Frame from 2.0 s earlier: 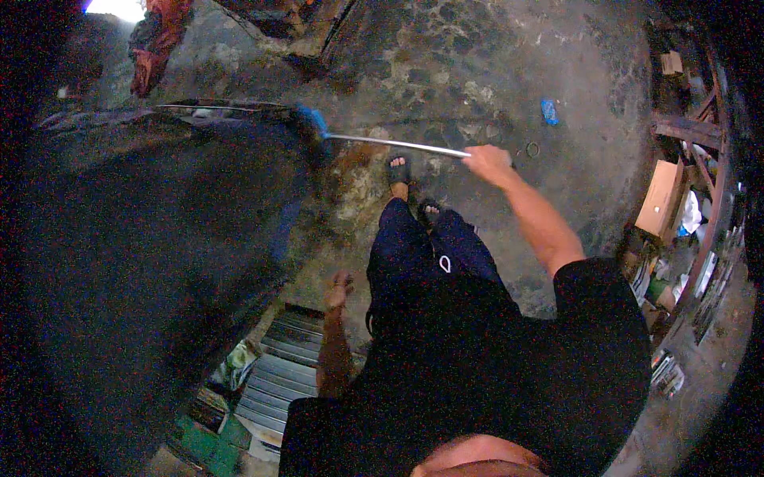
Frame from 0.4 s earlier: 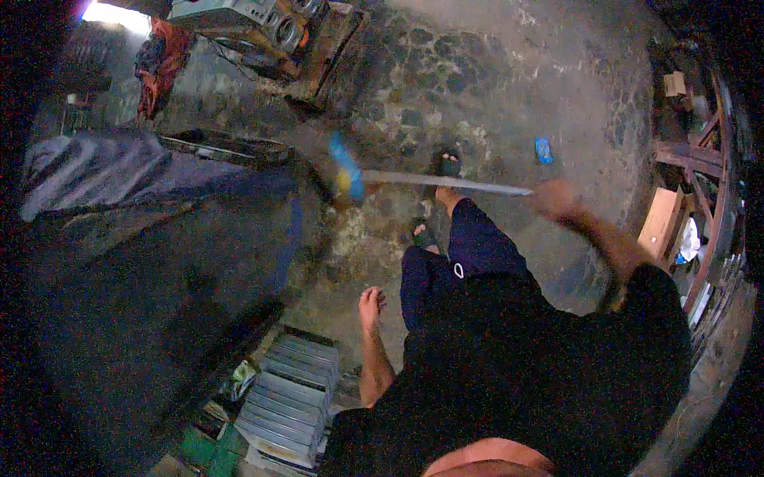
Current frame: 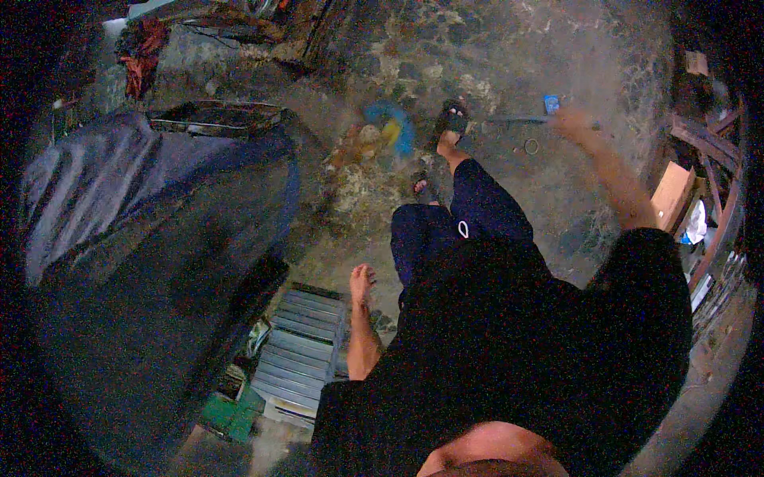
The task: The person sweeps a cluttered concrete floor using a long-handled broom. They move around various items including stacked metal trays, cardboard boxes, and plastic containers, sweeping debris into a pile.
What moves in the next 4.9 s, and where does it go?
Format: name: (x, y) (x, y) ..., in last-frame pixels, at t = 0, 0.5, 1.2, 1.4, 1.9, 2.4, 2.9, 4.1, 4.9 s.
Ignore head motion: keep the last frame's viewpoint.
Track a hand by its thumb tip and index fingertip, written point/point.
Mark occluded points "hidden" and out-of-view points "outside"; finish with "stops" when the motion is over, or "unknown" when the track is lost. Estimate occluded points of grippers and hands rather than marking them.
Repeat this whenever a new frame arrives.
long-handled broom with blue head: (472, 122) (434, 107) (584, 176) (497, 277) (512, 236) (547, 208) (545, 90) (667, 125) (617, 250)
blue plastic wrapper: (552, 104) (552, 104) (552, 104) (552, 104) (552, 104) (552, 104) (585, 70) (650, 61) (650, 61)
small pale ring: (531, 147) (531, 147) (531, 147) (531, 147) (531, 147) (638, 79) hidden (626, 61) (626, 61)
left hand: (368, 265)/(366, 260) (381, 212)/(381, 209) (309, 169)/(313, 170) (368, 126)/(371, 128) (420, 78)/(418, 79) (445, 21)/(440, 26) outside (541, 35)/(535, 38) (619, 95)/(614, 96)
right hand: (550, 124)/(559, 120) (517, 128)/(521, 122) (568, 266)/(574, 263) (462, 347)/(457, 347) (505, 231)/(506, 242) (498, 239)/(496, 237) (534, 98)/(536, 103) (658, 141)/(655, 139) (612, 241)/(612, 241)

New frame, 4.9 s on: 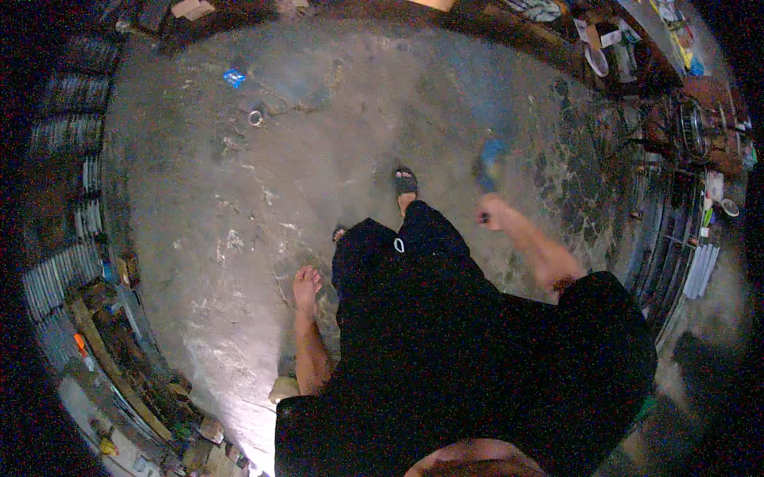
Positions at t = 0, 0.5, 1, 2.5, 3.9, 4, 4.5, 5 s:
long-handled broom with blue head: (488, 185) (443, 118) (424, 88) outside (329, 41) (337, 56) (186, 41) (285, 153)
left hand: (308, 271)/(311, 271) (333, 268)/(334, 271) (306, 224)/(311, 226) (262, 127)/(271, 126) (420, 32)/(423, 33) (417, 32)/(417, 34) (391, 17)/(394, 20) (372, 92)/(372, 97)
right hand: (475, 202)/(476, 206) (488, 159)/(484, 153) (429, 127)/(430, 126) outside (304, 1)/(300, 5) (302, 26)/(300, 28) (179, 1)/(174, 5) (257, 117)/(262, 121)

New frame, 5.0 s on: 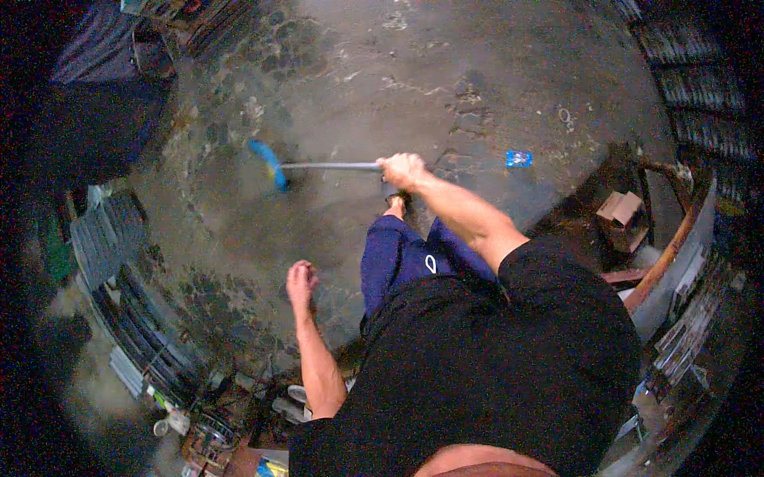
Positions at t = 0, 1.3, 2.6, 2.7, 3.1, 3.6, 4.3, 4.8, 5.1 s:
long-handled broom with blue head: (332, 166) (545, 168) (430, 16) (367, 15) (257, 30) outside outside outside outside
left hand: (305, 270)/(307, 265) (394, 327)/(396, 327) (314, 224)/(316, 226) (302, 210)/(306, 212) (220, 98)/(225, 97) (267, 128)/(272, 132) (198, 101)/(202, 105) (215, 36)/(220, 40) (213, 11)/(216, 17)
right hand: (391, 171)/(389, 168) (604, 191)/(603, 181) (503, 37)/(507, 32) (447, 30)/(451, 23) (304, 18)/(309, 18) outside outside outside outside

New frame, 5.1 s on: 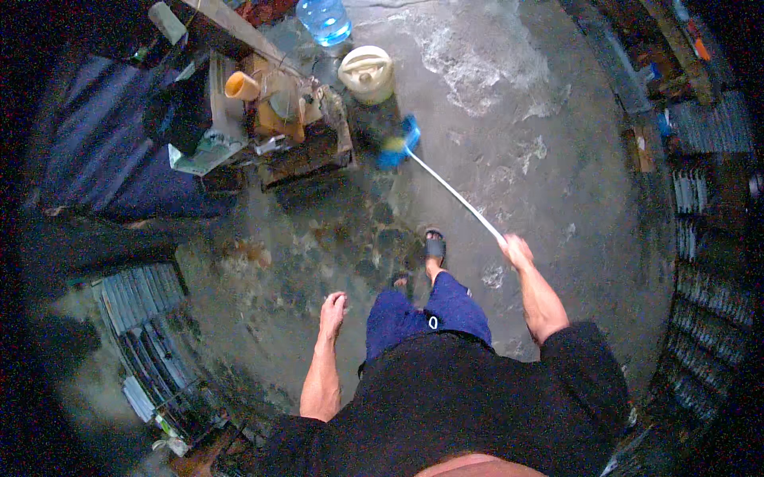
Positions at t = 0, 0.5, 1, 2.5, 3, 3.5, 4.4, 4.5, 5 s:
long-handled broom with blue head: (452, 191) (553, 231) (443, 37) outside outside outside outside outside outside
left hand: (345, 298)/(345, 296) (375, 255)/(374, 256) (352, 149)/(354, 153) (363, 26)/(367, 31) (373, 30)/(377, 37) (360, 1)/(364, 2) outside outside outside
right hand: (501, 244)/(507, 243) (579, 305)/(582, 308) (499, 70)/(500, 69) outside outside outside outside outside outside

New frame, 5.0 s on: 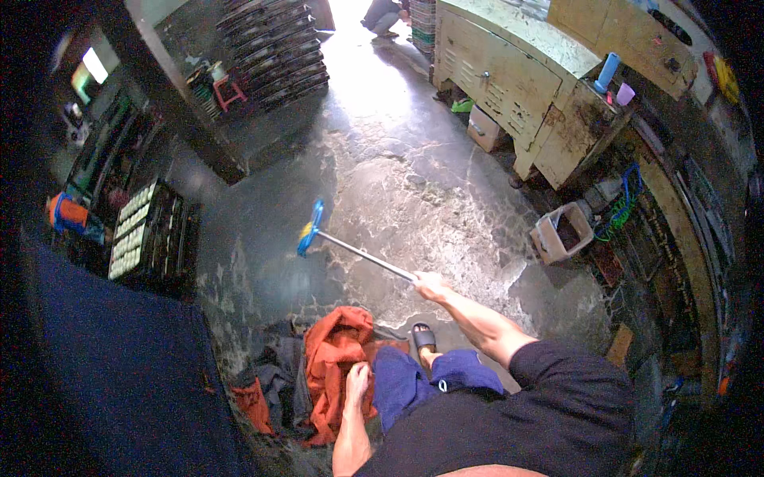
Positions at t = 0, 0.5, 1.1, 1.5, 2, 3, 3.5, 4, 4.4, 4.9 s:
long-handled broom with blue head: (364, 255) (503, 340) (474, 200) (501, 312) (435, 277) (523, 386) (526, 361) (591, 379) (591, 389) (547, 451)
left hand: (367, 370)/(368, 368) (328, 382)/(327, 392) (395, 252)/(393, 252) (348, 294)/(345, 299) (365, 274)/(365, 276) (403, 337)/(404, 341) (427, 317)/(424, 317) (493, 329)/(488, 329) (480, 379)/(478, 377) (440, 395)/(438, 392)
right hand: (419, 285)/(419, 280) (528, 387)/(532, 390) (495, 266)/(497, 273) (513, 371)/(516, 380) (451, 358)/(458, 362) (492, 460)/(489, 461) (523, 399)/(523, 403) (574, 428)/(569, 431) (575, 420)/(565, 431) outside

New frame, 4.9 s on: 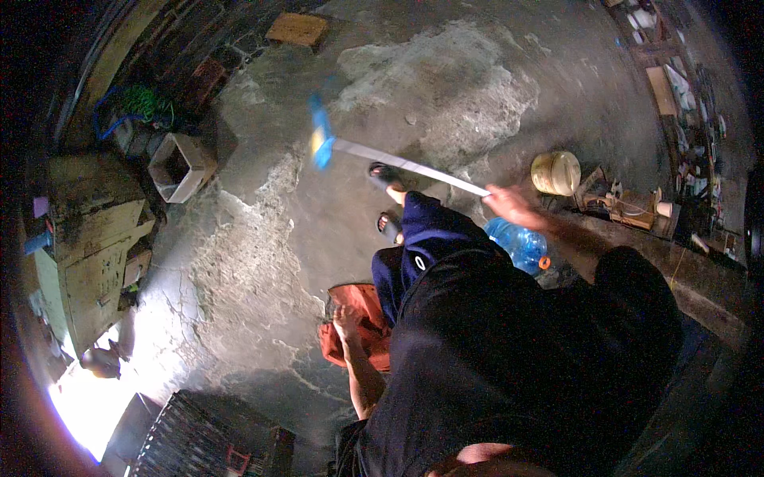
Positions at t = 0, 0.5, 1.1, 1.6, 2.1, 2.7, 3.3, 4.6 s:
long-handled broom with blue head: (408, 166) (467, 159) (530, 198) (566, 136) (443, 133) (472, 42) (269, 22) outside
left hand: (348, 316)/(348, 312) (417, 334)/(415, 331) (455, 288)/(449, 283) (467, 348)/(462, 346) (428, 234)/(429, 229) (459, 253)/(463, 255) (245, 155)/(249, 154) (310, 90)/(316, 94)
right hand: (484, 200)/(488, 195) (508, 168)/(512, 166) (569, 203)/(571, 199) (594, 142)/(596, 143) (489, 132)/(491, 132) (541, 66)/(544, 64) (367, 3)/(368, 4) outside

